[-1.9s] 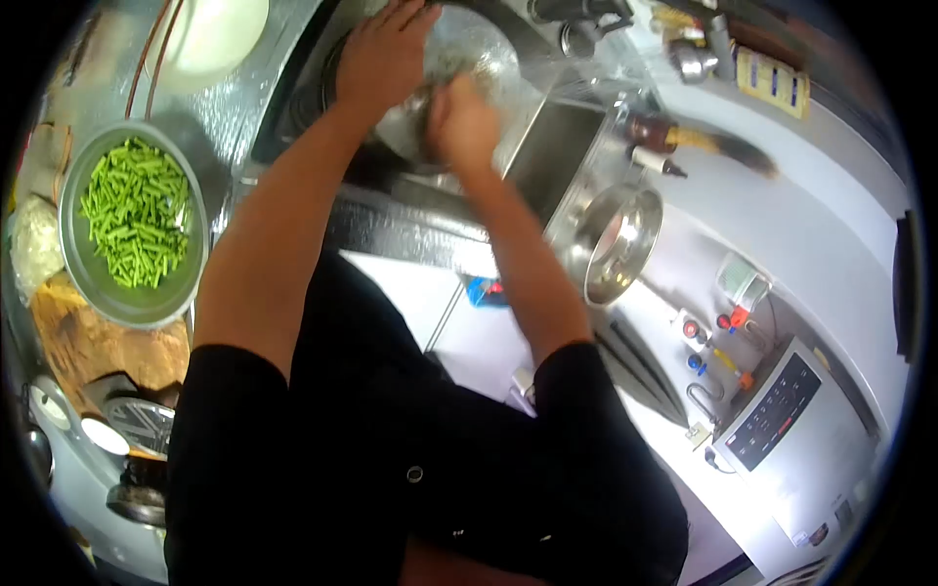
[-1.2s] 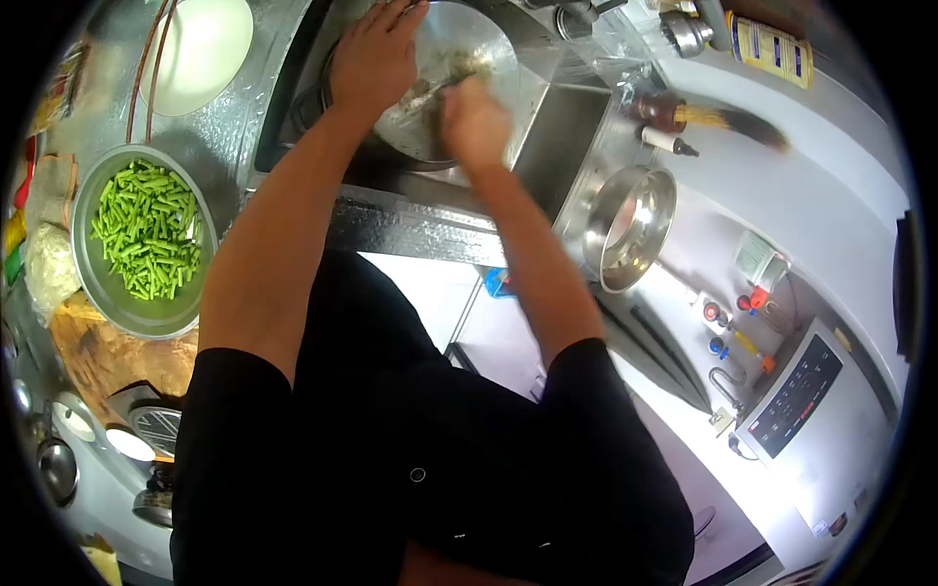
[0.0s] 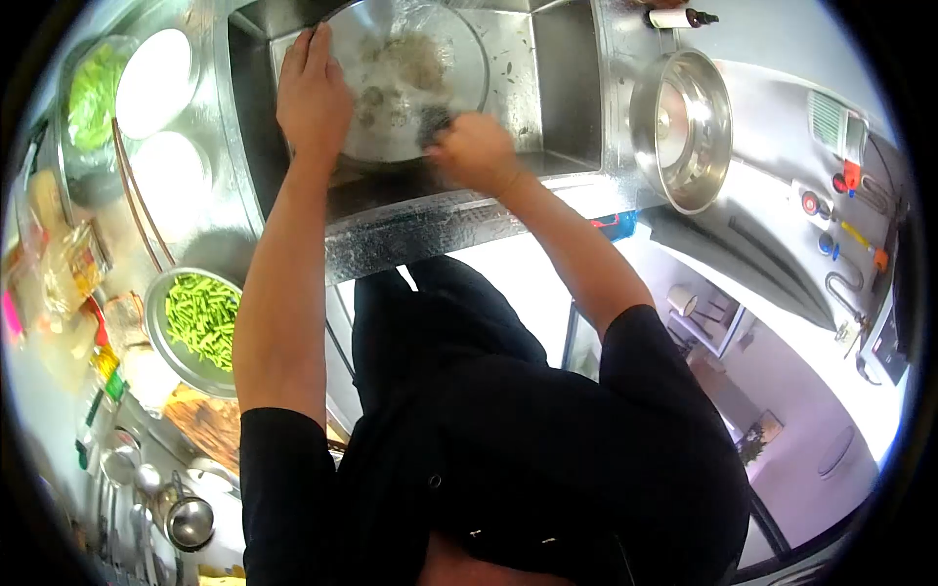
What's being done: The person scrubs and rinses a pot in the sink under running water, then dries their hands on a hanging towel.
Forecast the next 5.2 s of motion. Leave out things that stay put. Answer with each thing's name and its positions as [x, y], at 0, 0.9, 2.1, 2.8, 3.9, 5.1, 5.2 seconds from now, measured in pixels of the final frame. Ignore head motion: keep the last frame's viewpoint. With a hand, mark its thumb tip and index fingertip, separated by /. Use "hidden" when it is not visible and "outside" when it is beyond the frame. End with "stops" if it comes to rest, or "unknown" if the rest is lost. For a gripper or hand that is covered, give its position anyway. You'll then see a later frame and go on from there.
stainless steel pot: [406, 82] [389, 71] [393, 74] [391, 76] [376, 100] [415, 79] [414, 80]
steel wool scrubber: [435, 127] [462, 38] hidden hidden [325, 153] hidden hidden
left hand: [330, 59]/[329, 26] [340, 53]/[322, 19] [339, 52]/[294, 43] [341, 53]/[296, 48] [379, 116]/[305, 140] [377, 92]/[309, 112] [374, 78]/[304, 84]
right hand: [438, 145]/[448, 138] [455, 36]/[469, 40] [415, 24]/[426, 14] [425, 4]/outside [318, 140]/[312, 139] outside outside/[478, 6]

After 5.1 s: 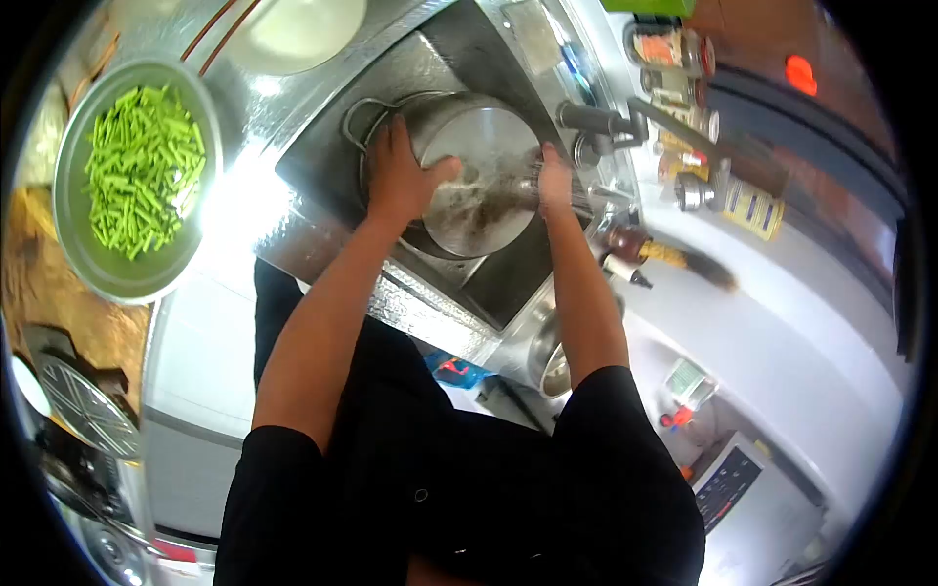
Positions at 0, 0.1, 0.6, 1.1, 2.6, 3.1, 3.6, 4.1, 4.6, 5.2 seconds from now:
stainless steel pot: [462, 176] [463, 176] [484, 182] [474, 181] [480, 187] [486, 201] [484, 194] [480, 180] stops
left hand: [456, 166]/[395, 115] [465, 155]/[417, 95] [470, 190]/[421, 128] [466, 190]/[416, 129] [446, 140]/[418, 110] [481, 129]/[496, 102] [487, 130]/[497, 107] [477, 148]/[490, 95] [476, 155]/[501, 109] [475, 153]/[495, 105]
right hand: [544, 144]/[534, 152] [552, 168]/[534, 170] [501, 120]/[500, 120] [536, 140]/[531, 142] [488, 238]/[515, 215] [407, 202]/[438, 169] [521, 244]/[524, 238] [533, 206]/[530, 195] [518, 206]/[515, 191] [498, 225]/[496, 214]

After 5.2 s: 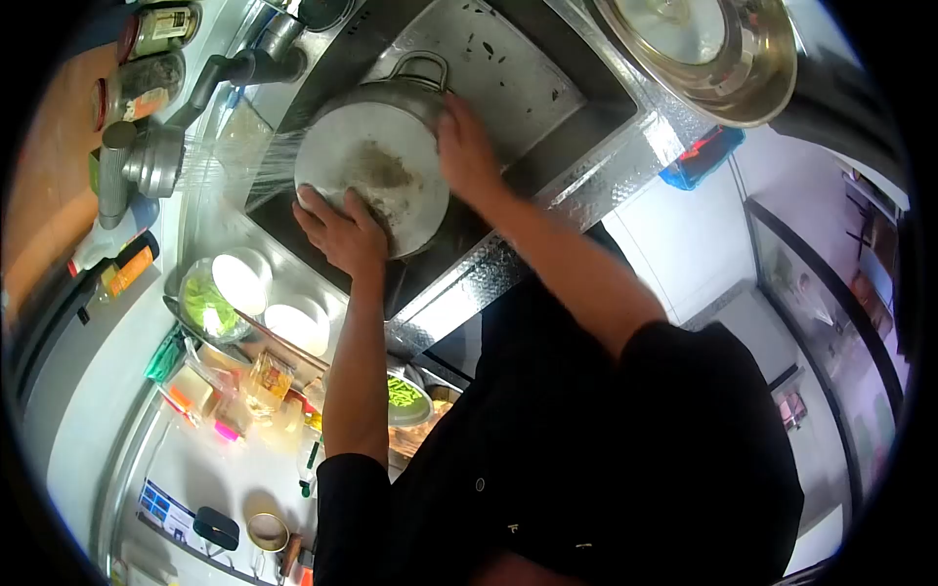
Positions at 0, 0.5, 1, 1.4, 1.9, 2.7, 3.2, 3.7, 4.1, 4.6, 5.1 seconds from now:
left hand: [350, 196]/[301, 192] [348, 195]/[300, 195] [346, 196]/[297, 195] [346, 199]/[296, 197] [313, 215]/[316, 223] [306, 225]/[319, 223] [308, 230]/[320, 222] [308, 224]/[317, 219] [307, 227]/[319, 223] [309, 228]/[318, 225] [318, 211]/[317, 220]
right hand: [447, 118]/[447, 98] [446, 129]/[450, 111] [428, 111]/[424, 116] [431, 125]/[438, 106] [404, 103]/[411, 98] [427, 150]/[427, 132] [335, 214]/[316, 191] [440, 123]/[437, 121] [455, 127]/[444, 136] [377, 95]/[379, 94] [310, 181]/[315, 170]

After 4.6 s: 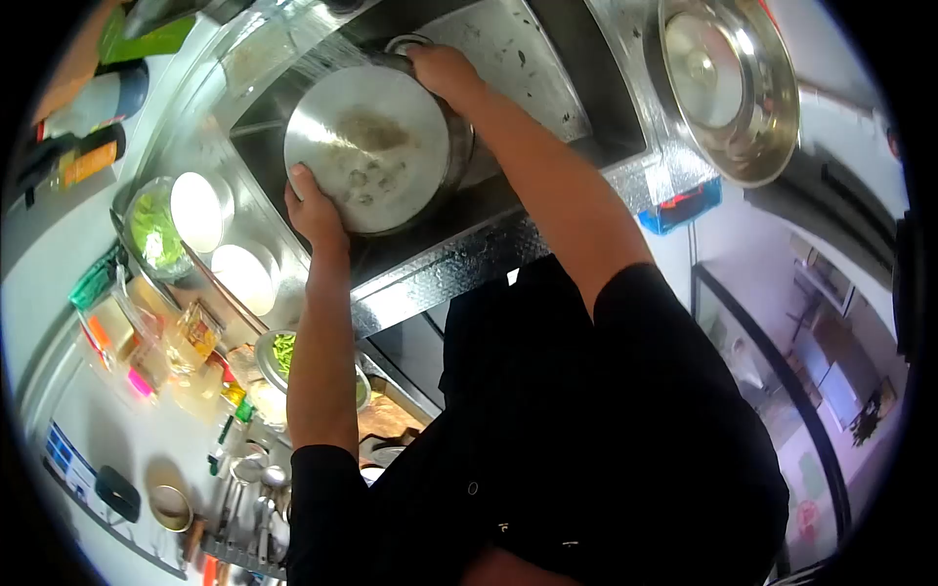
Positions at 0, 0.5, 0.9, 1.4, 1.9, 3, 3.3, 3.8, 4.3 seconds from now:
stainless steel pot: [372, 145] [387, 141] [382, 142] [445, 102] [414, 118] [388, 168] [398, 163] [390, 175] [398, 154]
steel wool scrubber: hidden hidden [348, 98] [375, 76] [403, 56] hidden hidden hidden hidden
left hand: [297, 168]/[300, 173] [313, 153]/[301, 167] [319, 150]/[300, 167] [391, 131]/[336, 147] [380, 133]/[321, 163] [399, 169]/[368, 205] [414, 157]/[386, 199] [401, 164]/[374, 204] [421, 144]/[384, 191]
right hand: [412, 60]/[411, 61] [313, 121]/[321, 113] [307, 107]/[317, 94] outside [375, 53]/[378, 40] [364, 205]/[361, 190] [360, 209]/[348, 197] [352, 204]/[346, 193] [320, 140]/[321, 125]

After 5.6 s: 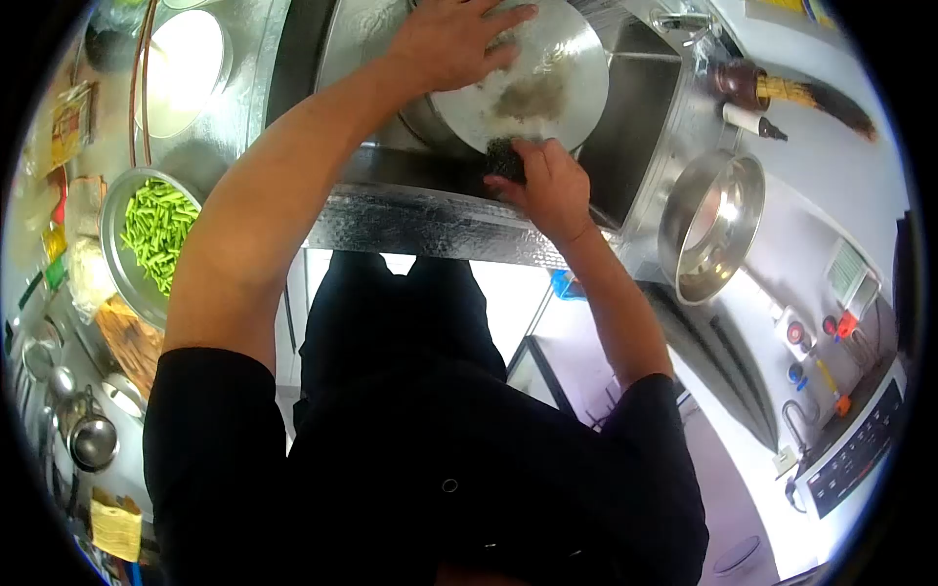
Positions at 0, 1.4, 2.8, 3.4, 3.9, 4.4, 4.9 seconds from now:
stainless steel pot: [513, 81] [525, 86] [502, 75] [503, 71] [514, 65] [539, 79] [538, 73]
steel wool scrubber: [506, 160] [418, 100] hidden hidden hidden hidden hidden
left hand: [514, 49]/[534, 7] [499, 33]/[532, 11] outside outside outside [595, 94]/[585, 18] [565, 88]/[530, 13]
right hand: [496, 180]/[517, 150] [413, 99]/[443, 94] [575, 86]/[554, 93] [600, 76]/[573, 81] [630, 10]/[600, 17] [612, 27]/[609, 53] [620, 35]/[619, 64]

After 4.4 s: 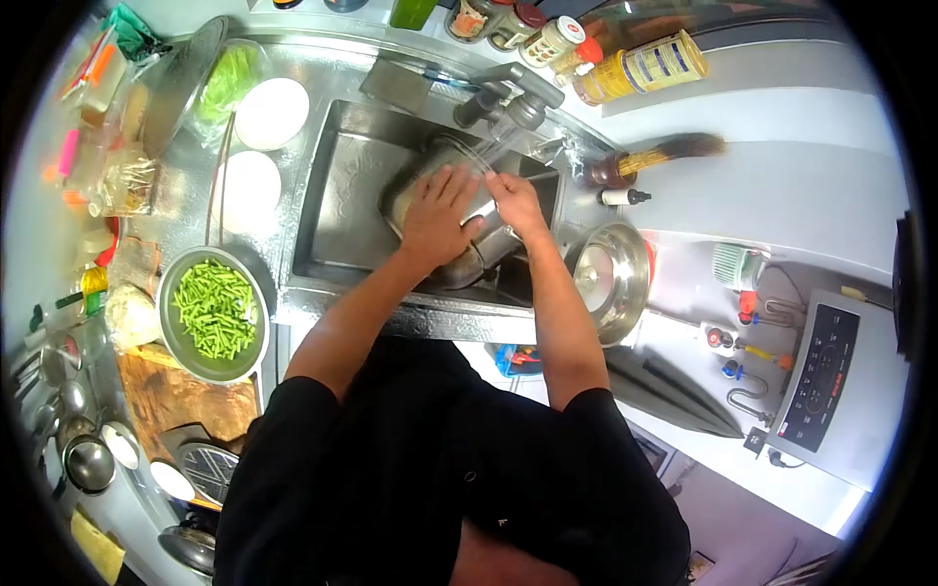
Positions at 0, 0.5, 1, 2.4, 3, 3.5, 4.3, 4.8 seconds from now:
stainless steel pot: [451, 214] [452, 211] [454, 213] [450, 217] [438, 216] [453, 212] [467, 220] [483, 224]
left hand: [479, 217]/[469, 176] [463, 217]/[443, 178] [467, 213]/[447, 171] [440, 180]/[417, 168] [444, 183]/[418, 162] [410, 165]/[413, 174] [431, 204]/[410, 181] [465, 191]/[459, 162]
right hand: [488, 174]/[492, 189] [496, 176]/[501, 194] [492, 183]/[503, 198] [498, 222]/[508, 234] [472, 203]/[482, 216] [505, 196]/[524, 213] [508, 193]/[520, 197] [520, 173]/[524, 168]

